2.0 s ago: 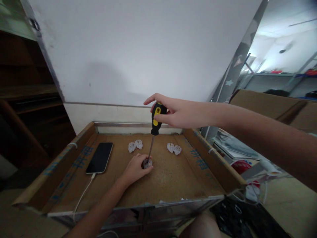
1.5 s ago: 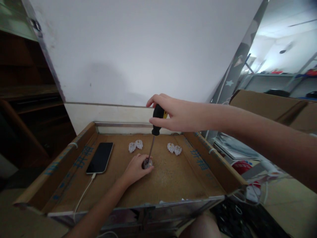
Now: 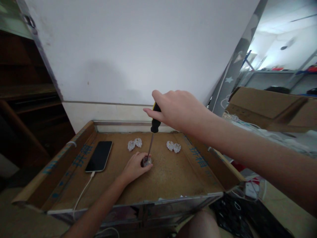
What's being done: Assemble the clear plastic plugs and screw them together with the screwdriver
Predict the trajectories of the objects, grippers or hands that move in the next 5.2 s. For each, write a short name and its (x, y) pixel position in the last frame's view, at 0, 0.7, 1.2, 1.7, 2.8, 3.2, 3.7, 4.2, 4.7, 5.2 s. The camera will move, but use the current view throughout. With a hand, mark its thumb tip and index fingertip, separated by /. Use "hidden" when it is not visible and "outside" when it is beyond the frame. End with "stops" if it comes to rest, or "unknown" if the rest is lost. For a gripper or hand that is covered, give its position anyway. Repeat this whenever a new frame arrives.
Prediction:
black and yellow screwdriver: (155, 127) (153, 126) (156, 127) (176, 143) (191, 140) (197, 153) (176, 157) (162, 136) stops
clear plastic plug: (148, 162) (148, 161) (147, 160) (145, 158) (144, 143) stops
clear plastic plug with white body: (170, 145) (170, 145) (170, 145) (170, 145) hidden (155, 169) (149, 172) stops
right hand: (145, 109)/(156, 102) (148, 113)/(144, 107) (150, 113)/(153, 107) (178, 122)/(180, 119) (200, 110)/(199, 118) (216, 121)/(213, 133) (203, 124)/(194, 135) (156, 115)/(170, 116) (161, 124)/(158, 121) (166, 133)/(157, 120)

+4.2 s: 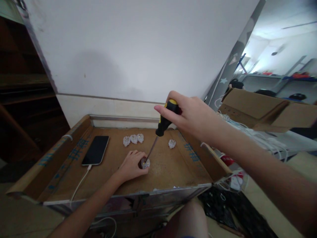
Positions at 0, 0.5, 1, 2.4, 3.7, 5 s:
left hand: (147, 168)/(146, 162) (147, 168)/(146, 162) (147, 168)/(147, 162) (148, 166)/(146, 159) (146, 163)/(147, 155) (146, 163)/(146, 155)
right hand: (155, 109)/(169, 111) (160, 119)/(157, 116) (164, 127)/(156, 114) (158, 124)/(156, 117) (161, 123)/(152, 114) (150, 113)/(150, 107)

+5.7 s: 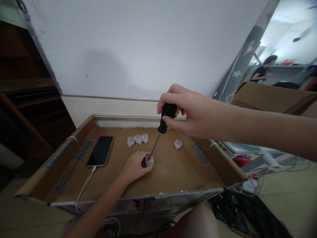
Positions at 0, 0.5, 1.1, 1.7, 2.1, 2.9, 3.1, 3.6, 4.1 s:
black and yellow screwdriver: (163, 128) (165, 124) (198, 125) (183, 165) (188, 159) stops
left hand: (151, 164)/(151, 156) (151, 163)/(151, 153) (142, 153)/(143, 148) (140, 153)/(142, 147) (148, 170)/(149, 150) (149, 154)/(150, 143) (150, 147)/(150, 144) (150, 147)/(151, 145) (147, 147)/(149, 145)
right hand: (164, 119)/(159, 115) (167, 113)/(161, 108) (210, 132)/(218, 123) (173, 170)/(173, 161) (150, 163)/(151, 157) (155, 148)/(155, 145) (154, 146)/(153, 144) (155, 145)/(153, 145) (157, 143)/(156, 143)

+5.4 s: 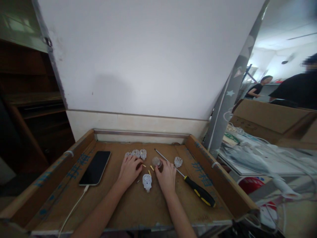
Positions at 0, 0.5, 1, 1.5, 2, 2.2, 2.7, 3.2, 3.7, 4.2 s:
small brass plug pin: (144, 166) (144, 167) (145, 161) (147, 160) hidden hidden hidden hidden hidden hidden
left hand: (141, 164)/(143, 164) (141, 166)/(143, 164) (142, 163)/(144, 161) (143, 162)/(146, 161) (143, 164)/(146, 162) (143, 164)/(146, 163) (144, 165)/(149, 162) (147, 174)/(150, 173) (144, 170)/(150, 170) (145, 170)/(149, 171)
right hand: (158, 166)/(158, 160) (156, 165)/(156, 158) (153, 165)/(154, 157) (152, 165)/(152, 158) (152, 166)/(152, 158) (152, 166)/(152, 158) (151, 164)/(152, 158) (158, 160)/(159, 156) stops

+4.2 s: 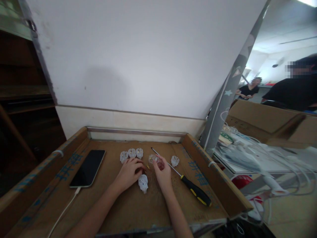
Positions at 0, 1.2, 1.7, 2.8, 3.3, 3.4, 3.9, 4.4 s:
clear plastic plug cover: (153, 159) (147, 161) (146, 162) (148, 161) (154, 155) (154, 154) (151, 156) (147, 158)
small brass plug pin: (145, 169) (143, 163) (144, 162) hidden hidden hidden hidden hidden
small brass plug pin: (148, 167) (148, 167) (148, 167) (148, 167) (148, 167) (149, 168) (147, 155) (145, 157)
left hand: (141, 170)/(146, 171) (141, 165)/(142, 166) (141, 164)/(142, 166) (143, 164)/(144, 163) (146, 167)/(150, 166) (146, 167)/(149, 167) (144, 159)/(145, 155) (143, 157)/(144, 155)
right hand: (154, 160)/(155, 156) (145, 166)/(149, 162) (146, 165)/(147, 160) (147, 163)/(148, 158) (157, 158)/(158, 155) (157, 158)/(158, 155) (152, 160)/(153, 156) (149, 162)/(150, 157)

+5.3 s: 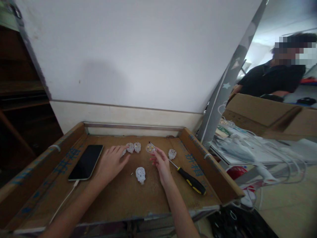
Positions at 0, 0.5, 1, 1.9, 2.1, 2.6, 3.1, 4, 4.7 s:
clear plastic plug with white body: (141, 175) (141, 175) (141, 175) (141, 175) (141, 175) (141, 174) (139, 168) (142, 158) (143, 154)
clear plastic plug cover: (150, 148) (150, 149) (150, 149) (145, 152) (149, 157) (152, 154) (148, 154) (144, 156) (143, 153)
left hand: (128, 154)/(128, 147) (102, 151)/(94, 141) (96, 150)/(90, 141) (141, 151)/(142, 149) (145, 154)/(146, 150) (142, 186)/(143, 165) (140, 177)/(140, 162) (143, 164)/(145, 150) (141, 153)/(142, 150)
right hand: (154, 150)/(154, 147) (155, 150)/(154, 148) (155, 150)/(155, 148) (151, 153)/(148, 151) (153, 152)/(146, 152) (156, 151)/(154, 149) (150, 152)/(150, 151) (146, 156)/(146, 152) (146, 157)/(145, 151)

